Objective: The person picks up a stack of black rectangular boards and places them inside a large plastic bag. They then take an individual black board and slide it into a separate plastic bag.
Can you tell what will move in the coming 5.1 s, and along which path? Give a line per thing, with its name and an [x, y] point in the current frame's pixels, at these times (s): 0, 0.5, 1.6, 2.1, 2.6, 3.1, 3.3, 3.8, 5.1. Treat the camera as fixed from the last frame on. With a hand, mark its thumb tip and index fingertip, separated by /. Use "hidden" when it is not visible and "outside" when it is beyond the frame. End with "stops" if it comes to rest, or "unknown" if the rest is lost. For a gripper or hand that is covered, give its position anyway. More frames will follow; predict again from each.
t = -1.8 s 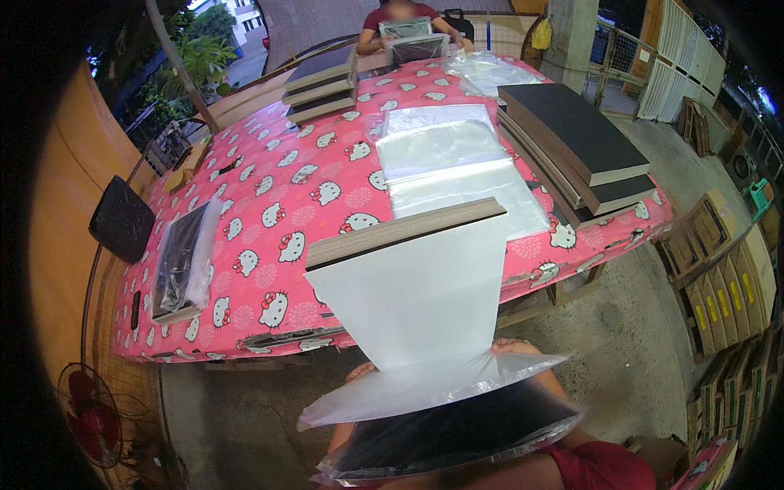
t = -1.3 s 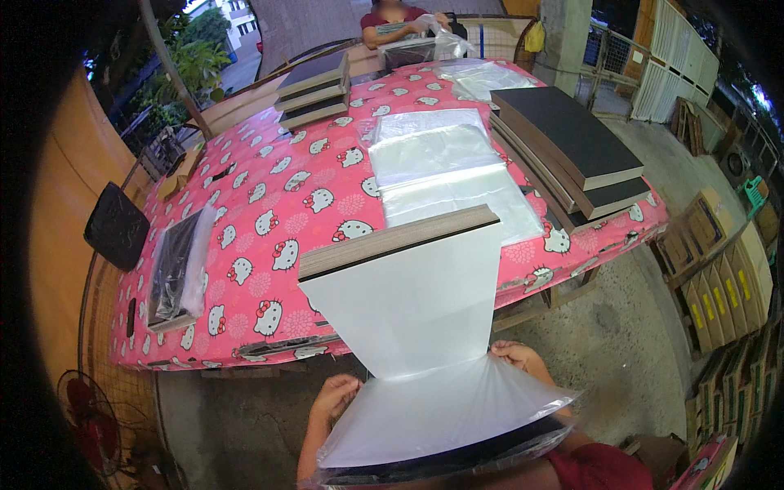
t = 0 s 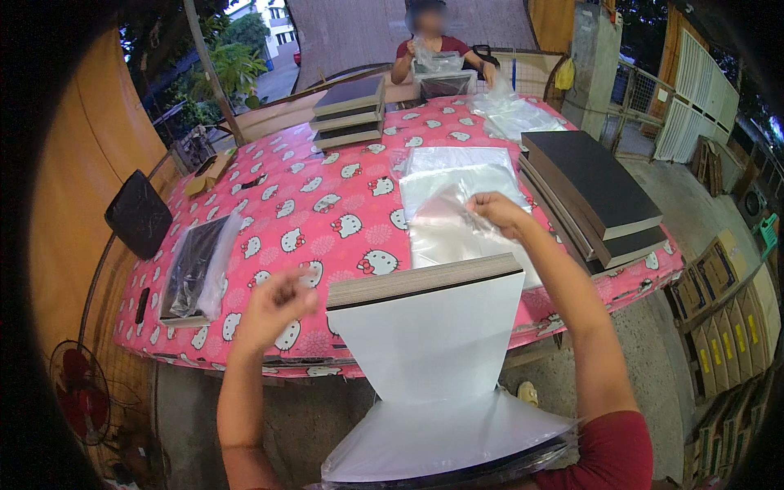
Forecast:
bunch of clear plastic bags: [451, 220] [480, 170] [392, 158] [390, 158] [350, 174] [299, 235] [323, 334] [380, 384] [356, 426]
black and white board: [431, 341] [431, 341] [431, 341] [431, 341] [431, 341] [431, 341] [431, 341] [431, 341] [441, 388]
left hand: [313, 300]/[312, 278] [457, 139]/[451, 134] [268, 103]/[289, 95] [270, 96]/[287, 88] [271, 98]/[286, 105] [142, 206]/[175, 213] [230, 371]/[230, 354] [293, 453]/[310, 441] [340, 379]/[346, 379]
right hand: [467, 206]/[464, 211] [480, 149]/[480, 140] [465, 76]/[461, 82] [474, 82]/[474, 80] [387, 151]/[386, 128] [416, 282]/[412, 273] [483, 353]/[457, 342] [481, 405]/[468, 397] [522, 363]/[526, 355]

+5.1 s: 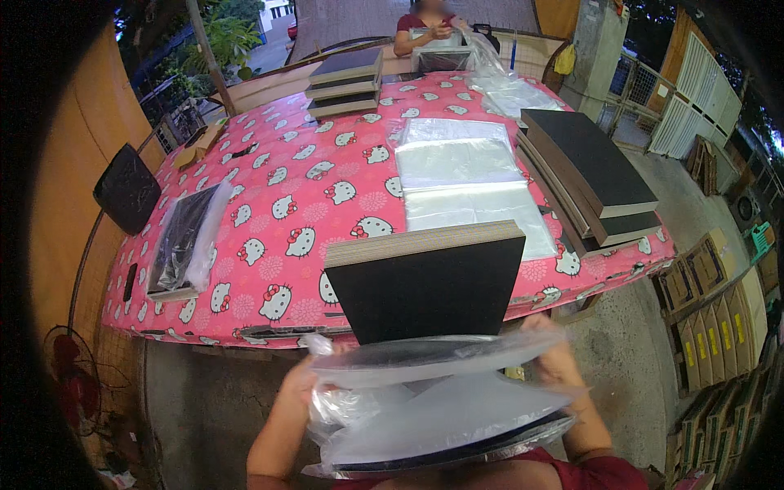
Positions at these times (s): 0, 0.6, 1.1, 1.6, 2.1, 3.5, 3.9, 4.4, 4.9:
bunch of clear plastic bags: [349, 398] [334, 382] [361, 335] [385, 326] [398, 328] [412, 342] [395, 361] [401, 343] [438, 373]
black and white board: [439, 358] [440, 399] [439, 434] stops
black and white board: [429, 294] [429, 294] [429, 294] [429, 294] [429, 294] [429, 294] [429, 294] [429, 294] [450, 367]
left hand: [334, 347]/[340, 348] [297, 347]/[300, 350] [404, 336]/[376, 262] [374, 298]/[360, 278] [369, 298]/[356, 286] [282, 299]/[324, 300] [328, 351]/[337, 345] [305, 325]/[328, 319] [336, 340]/[323, 330]
right hand: [520, 335]/[524, 327] [531, 350]/[533, 350] [410, 347]/[396, 321] [420, 333]/[428, 286] [460, 289]/[459, 289] [495, 344]/[487, 342] [492, 345]/[491, 339] [502, 317]/[498, 280] [557, 333]/[544, 315]

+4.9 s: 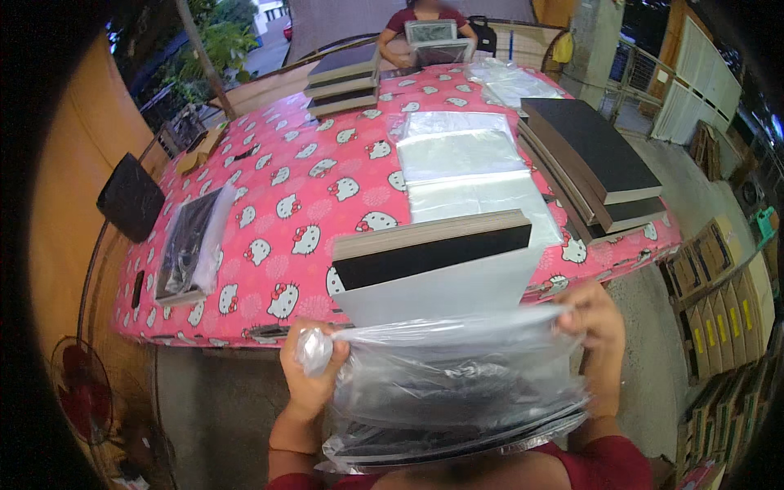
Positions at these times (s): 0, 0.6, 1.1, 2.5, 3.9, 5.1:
bunch of clear plastic bags: [441, 367] [370, 385] [307, 389] [417, 344] [417, 325] [402, 376]
black and white board: [451, 361] [442, 339] [453, 377] [451, 415] stops
black and white board: [439, 294] [439, 294] [439, 294] [439, 294] [439, 294] [428, 319]
left hand: [338, 340]/[325, 330] [373, 380]/[375, 379] [267, 347]/[275, 348] [420, 306]/[409, 307] [303, 310]/[336, 293] [342, 354]/[332, 325]
right hand: [560, 322]/[547, 304] [498, 358]/[506, 353] [553, 307]/[555, 303] [465, 295]/[470, 290] [497, 366]/[490, 362] [544, 300]/[549, 264]

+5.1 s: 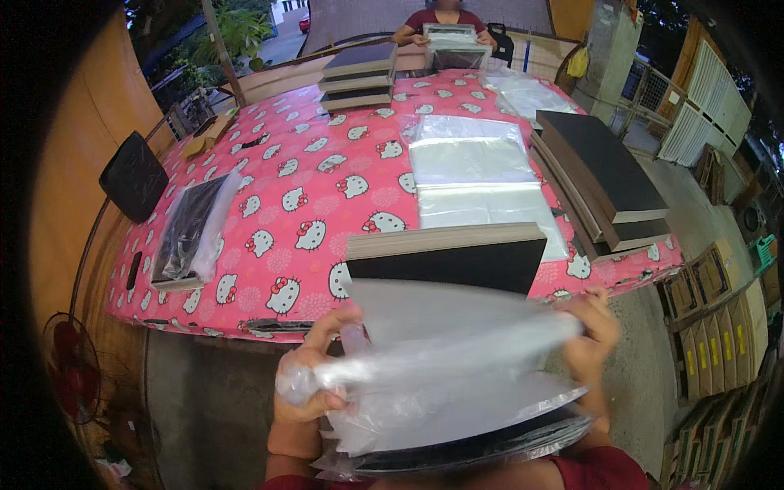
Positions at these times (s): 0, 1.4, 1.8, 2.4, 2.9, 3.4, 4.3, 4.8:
bunch of clear plastic bags: [410, 380] [239, 284] [368, 325] [372, 346] [392, 341] [407, 336] [431, 350] [364, 380]
black and white board: [447, 325] [454, 414] [454, 414] [454, 414] hidden hidden hidden hidden
black and white board: [447, 267] [447, 267] [447, 267] [447, 267] [447, 267] [447, 267] [468, 328] [435, 342]
left hand: [352, 353]/[342, 323] [357, 364]/[389, 289] [393, 314]/[377, 271] [381, 331]/[386, 317] [301, 316]/[321, 296] [304, 305]/[337, 297] [319, 325]/[321, 322] [342, 373]/[347, 378]
right hand: [553, 312]/[562, 278] [434, 344]/[414, 263] [460, 291]/[460, 288] [450, 365]/[447, 361] [497, 360]/[475, 352] [498, 346]/[486, 339] [561, 311]/[553, 295] [497, 365]/[494, 357]

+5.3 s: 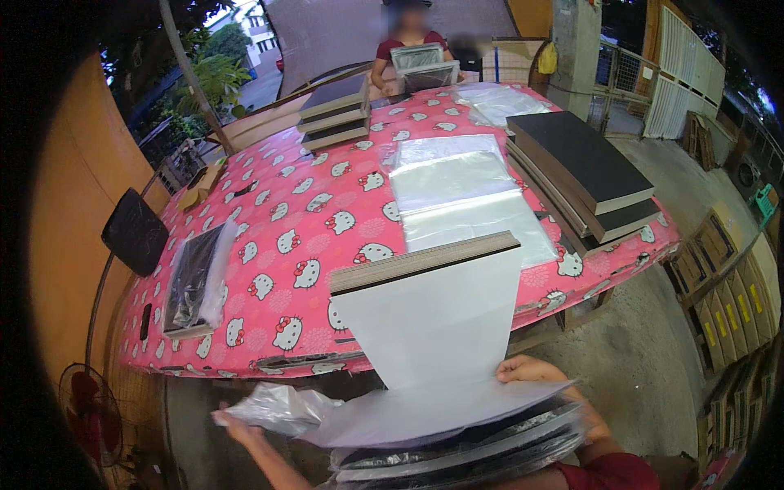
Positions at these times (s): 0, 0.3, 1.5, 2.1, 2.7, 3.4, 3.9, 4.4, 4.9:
bunch of clear plastic bags: [282, 408] [211, 365] [366, 349] [373, 362] [385, 370] [385, 376] [399, 373] [397, 361] [394, 368]
black and white board: [441, 410] [458, 387] [450, 425] stops
left hand: [214, 414]/[222, 403] [148, 341]/[174, 314] [337, 310]/[335, 298] [351, 339]/[350, 339] [352, 348]/[366, 343] [292, 376]/[324, 355] [299, 367]/[323, 357] [304, 346]/[326, 336] [313, 347]/[319, 336]
right hand: [495, 379]/[495, 380] [524, 354]/[524, 351] [421, 297]/[422, 295] [443, 303]/[441, 295] [503, 338]/[483, 336] [487, 379]/[485, 370] [500, 368]/[488, 354] [498, 302]/[498, 261] [534, 304]/[526, 291]

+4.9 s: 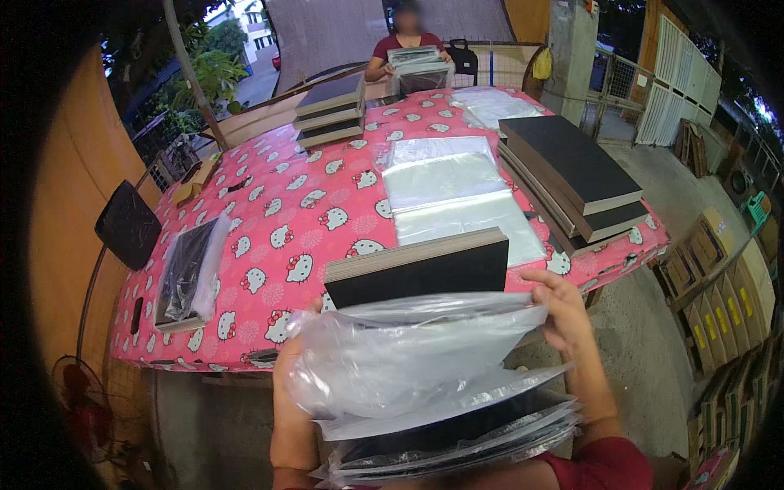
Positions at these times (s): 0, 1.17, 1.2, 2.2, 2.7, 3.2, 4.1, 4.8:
bunch of clear plastic bags: [392, 355] [253, 354] [258, 343] [393, 331] [400, 342] [387, 356] [400, 360] [395, 391]
black and white board: [429, 321] [435, 415] [435, 415] [435, 415] [435, 415] [435, 415] hidden hidden
black and white board: [419, 276] [419, 276] [419, 276] [419, 276] [419, 276] [419, 276] [419, 276] [425, 344]
left hand: [314, 332]/[321, 322] [317, 327]/[347, 286] [333, 327]/[351, 282] [380, 306]/[367, 266] [369, 309]/[364, 320] [389, 352]/[390, 344] [296, 325]/[322, 315] [343, 386]/[330, 359]
right hand: [529, 299]/[521, 287] [401, 358]/[368, 267] [394, 355]/[368, 279] [446, 289]/[445, 290] [458, 280]/[459, 270] [453, 368]/[447, 362] [498, 358]/[495, 357] [525, 330]/[527, 288]

